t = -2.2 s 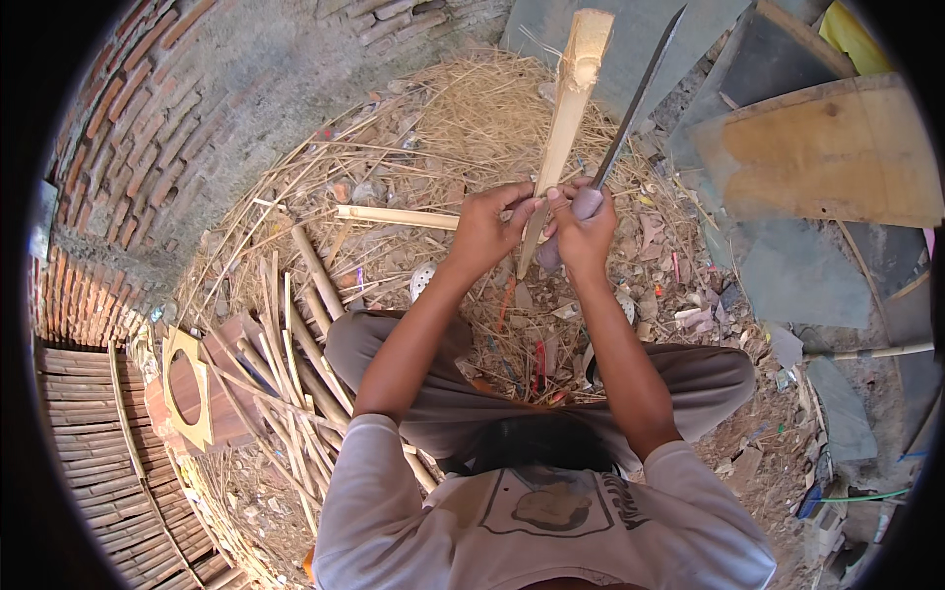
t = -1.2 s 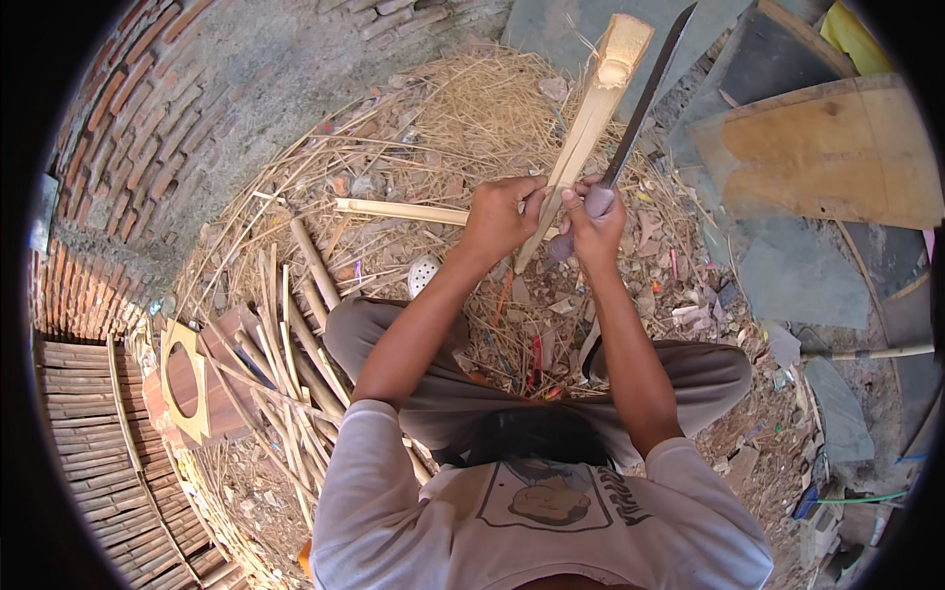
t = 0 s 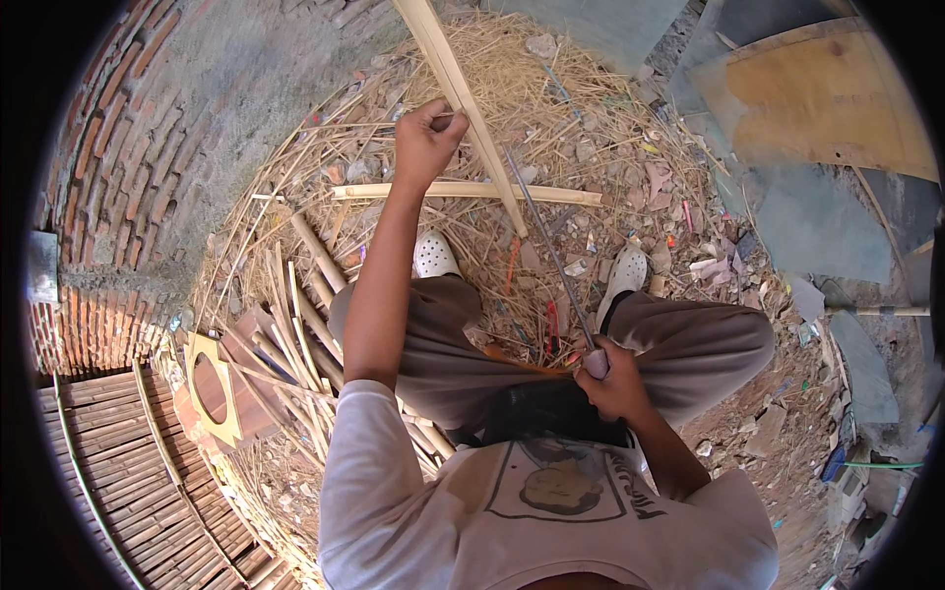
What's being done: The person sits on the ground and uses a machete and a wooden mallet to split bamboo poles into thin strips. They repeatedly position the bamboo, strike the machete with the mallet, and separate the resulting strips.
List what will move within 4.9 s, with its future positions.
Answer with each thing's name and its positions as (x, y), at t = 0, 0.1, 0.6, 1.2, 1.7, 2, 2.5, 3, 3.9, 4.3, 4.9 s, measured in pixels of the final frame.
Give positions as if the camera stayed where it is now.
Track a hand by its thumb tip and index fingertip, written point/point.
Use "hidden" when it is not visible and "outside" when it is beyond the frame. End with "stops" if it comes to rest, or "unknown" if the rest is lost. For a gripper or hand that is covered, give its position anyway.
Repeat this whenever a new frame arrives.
machete with purple handle: (563, 277) (558, 270) (549, 266) (544, 266) (547, 263) (546, 263) (559, 260) (563, 258) (551, 271) (583, 233) (548, 253)
wide split bamboo slat with a knot: (467, 106) (469, 104) (469, 106) (459, 104) (458, 110) (458, 112) (468, 106) (479, 106) (501, 116) (498, 119) (538, 110)
left hand: (465, 114)/(466, 107) (467, 114)/(468, 108) (467, 115)/(467, 108) (459, 118)/(459, 111) (458, 122)/(456, 119) (458, 122)/(456, 115) (468, 123)/(468, 115) (473, 126)/(476, 117) (502, 124)/(502, 104) (513, 116)/(494, 120) (530, 275)/(504, 253)
right hand: (580, 372)/(583, 348) (576, 362)/(580, 337) (569, 350)/(569, 329) (561, 352)/(560, 333) (566, 347)/(564, 337) (566, 346)/(564, 336) (580, 343)/(578, 332) (581, 335)/(579, 324) (550, 360)/(549, 348) (608, 294)/(617, 281) (532, 315)/(549, 296)

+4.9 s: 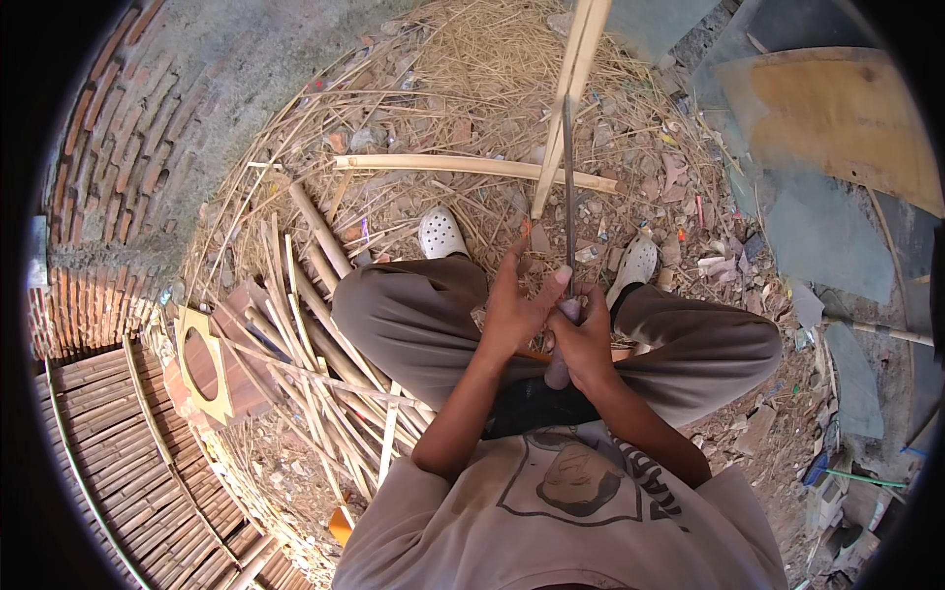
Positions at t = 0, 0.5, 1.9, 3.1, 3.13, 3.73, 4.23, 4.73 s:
machete with purple handle: (570, 243) (602, 227) (542, 255) (606, 239) (605, 234) (565, 248) (579, 236) (516, 187)
wide split bamboo slat with a knot: (570, 91) (585, 84) (478, 82) (517, 116) (532, 131) (518, 100) (705, 161) (618, 72)
left hand: (553, 267)/(523, 240) (581, 297)/(529, 235) (484, 34)/(473, 21) (536, 97)/(500, 106) (541, 101)/(504, 110) (526, 248)/(474, 197) (520, 300)/(489, 316) (437, 263)/(417, 293)
right hand: (550, 308)/(568, 287) (594, 288)/(608, 272) (559, 356)/(554, 341) (638, 307)/(648, 269) (638, 307)/(647, 269) (558, 297)/(575, 281) (649, 275)/(668, 233) (654, 347)/(652, 356)

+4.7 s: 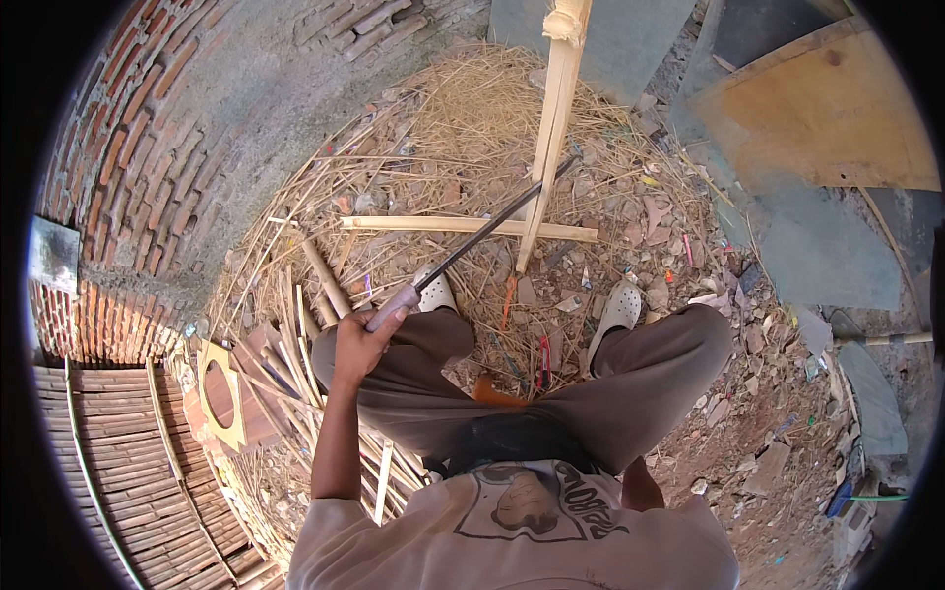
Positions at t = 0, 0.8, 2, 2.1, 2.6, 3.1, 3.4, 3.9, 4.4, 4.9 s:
machete with purple handle: (470, 245) (439, 219) (461, 269) (463, 276) (476, 281) (488, 287) (483, 299) (485, 310) (492, 313) (490, 301)
wide split bamboo slat with a knot: (554, 125) (498, 123) (495, 134) (508, 143) (499, 140) (542, 132) (520, 149) (539, 148) (599, 151) (489, 148)
thick wooden stick mallet: hidden (738, 351) (612, 262) (622, 228) (609, 274) (607, 293) (689, 194) (631, 240) (600, 280) (587, 288)
left hand: (400, 313)/(387, 338) (372, 292)/(368, 289) (414, 329)/(409, 324) (421, 333)/(416, 328) (435, 348)/(429, 341) (454, 339)/(446, 337) (454, 358)/(447, 357) (460, 363)/(455, 363) (464, 364)/(459, 362) (460, 361)/(451, 358)
right hand: (649, 393)/(650, 401) (710, 375)/(726, 363) (625, 294)/(632, 274) (644, 265)/(645, 242) (635, 315)/(638, 296) (632, 299)/(637, 286) (668, 241)/(676, 227) (648, 283)/(648, 263) (637, 328)/(641, 313) (635, 340)/(641, 320)

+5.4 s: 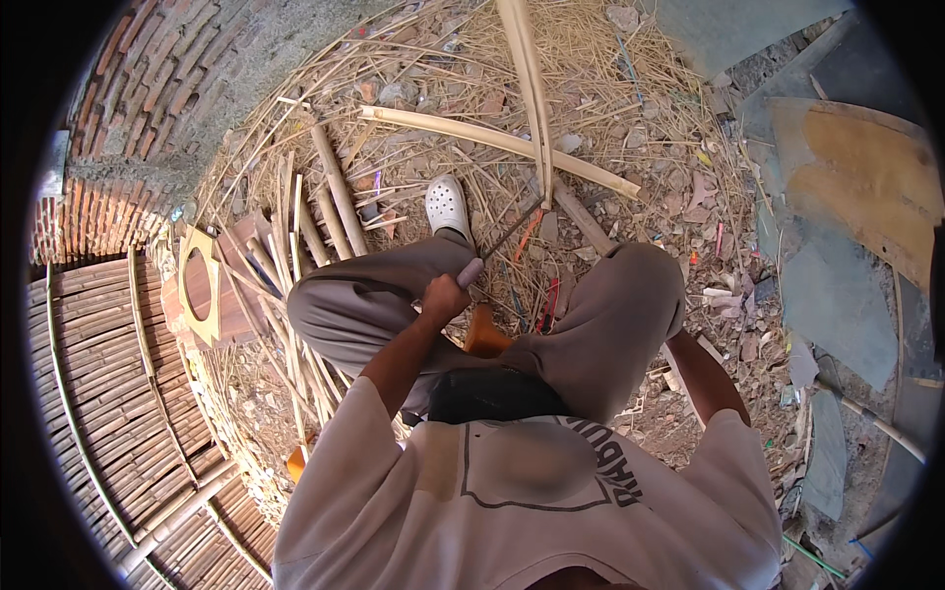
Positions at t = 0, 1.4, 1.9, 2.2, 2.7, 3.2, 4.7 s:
machete with purple handle: (502, 239) (501, 245) (505, 246) (503, 245) (502, 247) (504, 244) (552, 241)
wide split bamboo slat with a knot: (529, 77) (406, 117) (405, 181) (386, 164) (374, 209) (373, 173) (612, 92)
thick wooden stick mallet: (605, 246) (639, 230) (602, 245) (724, 202) (704, 219) (634, 237) hidden
left hand: (462, 293)/(452, 291) (463, 298)/(454, 296) (466, 297)/(455, 295) (463, 297)/(454, 296) (461, 300)/(451, 297) (466, 295)/(455, 290) (561, 223)/(561, 233)
right hand: (657, 268)/(663, 261) (661, 283)/(667, 272) (641, 292)/(647, 278) (684, 247)/(693, 234) (682, 266)/(692, 254) (649, 291)/(656, 284) (629, 269)/(628, 267)

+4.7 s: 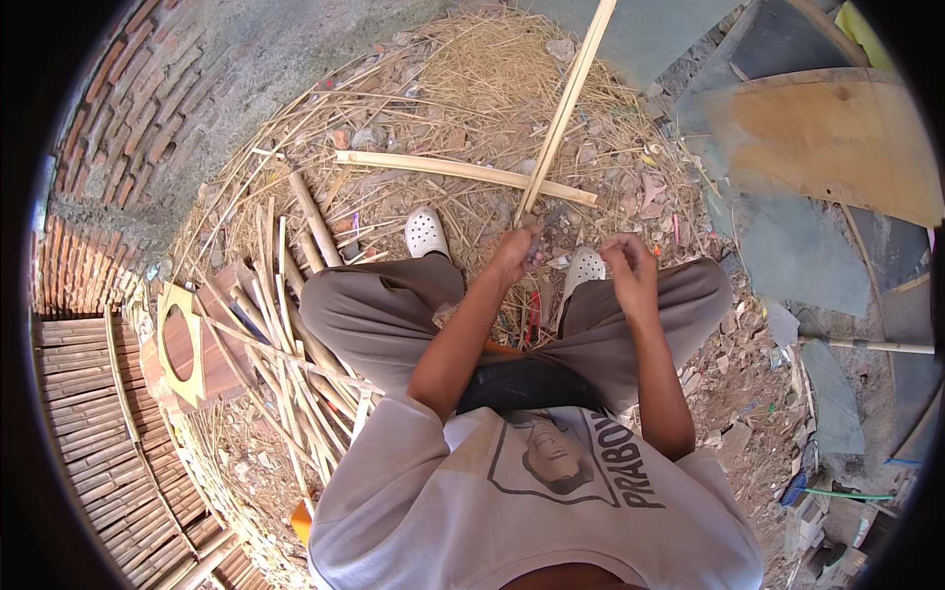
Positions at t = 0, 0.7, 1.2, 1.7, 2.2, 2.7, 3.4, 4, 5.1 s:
machete with purple handle: (532, 243) (528, 254) (532, 257) (533, 199) (624, 249) (614, 237) (530, 237) (507, 218) (510, 229)
wide split bamboo slat with a knot: (567, 106) (586, 103) (593, 95) (512, 6) outside (332, 104) (347, 125) (380, 103) (427, 71)
left hand: (538, 226)/(539, 234) (532, 172)/(510, 160) (569, 146)/(563, 149) (519, 58)/(522, 66) outside/(424, 6) (372, 103)/(348, 92) (388, 137)/(382, 119) (401, 111)/(408, 100) (504, 97)/(516, 70)
right hand: (606, 246)/(605, 246) (520, 290)/(525, 285) (532, 297)/(543, 291) (546, 269)/(547, 269) (658, 347)/(669, 336) (650, 327)/(670, 307) (574, 305)/(591, 296) (541, 264)/(554, 264) (523, 277)/(531, 278)

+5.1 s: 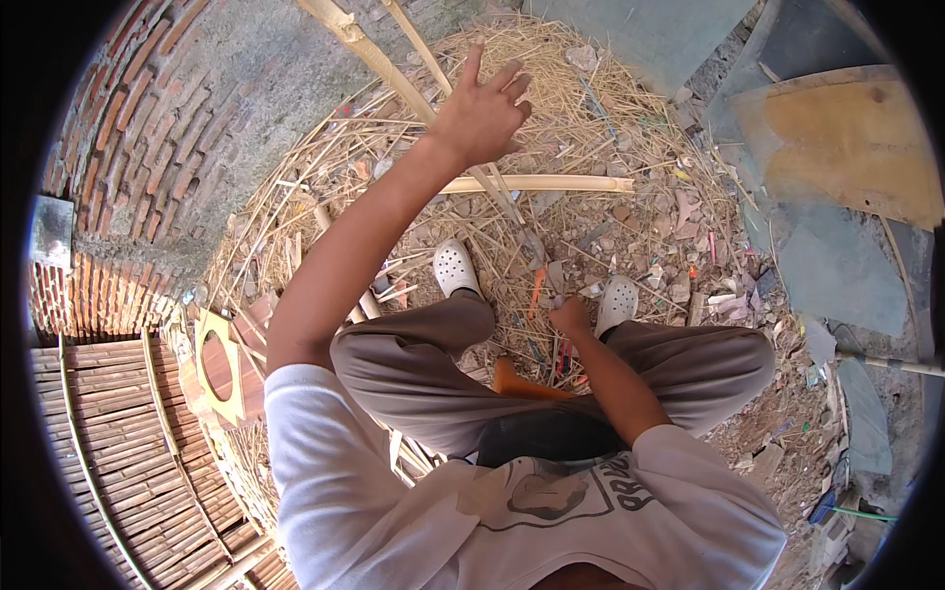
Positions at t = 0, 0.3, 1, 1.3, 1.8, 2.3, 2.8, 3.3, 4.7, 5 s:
machete with purple handle: (540, 258) (538, 263) (534, 267) (539, 267) (542, 277) (555, 282) (654, 253) (624, 253) (615, 258) (611, 254)
wide split bamboo slat with a knot: (428, 115) (422, 120) (457, 96) (438, 102) (378, 120) (308, 137) (513, 154) (523, 161) (324, 391) (315, 378)
thin bamboo strip: hidden hidden (552, 87) (498, 97) (499, 104) (498, 104) (498, 104) (514, 86) (320, 362) (314, 349)
left hand: (515, 136)/(526, 104) (451, 112)/(425, 88) (455, 65)/(464, 79) (435, 76)/(450, 84) (357, 90)/(374, 85) (233, 113)/(261, 97) (507, 91)/(509, 98) (529, 162)/(522, 153) (339, 413)/(320, 419) (418, 264)/(421, 266)
right hand: (554, 308)/(563, 307) (550, 313)/(561, 308) (524, 323)/(534, 323) (532, 311)/(534, 315) (545, 322)/(559, 324) (557, 318)/(563, 321) (614, 303)/(620, 307) (592, 303)/(599, 307) (592, 293)/(596, 297) (590, 302)/(593, 306)

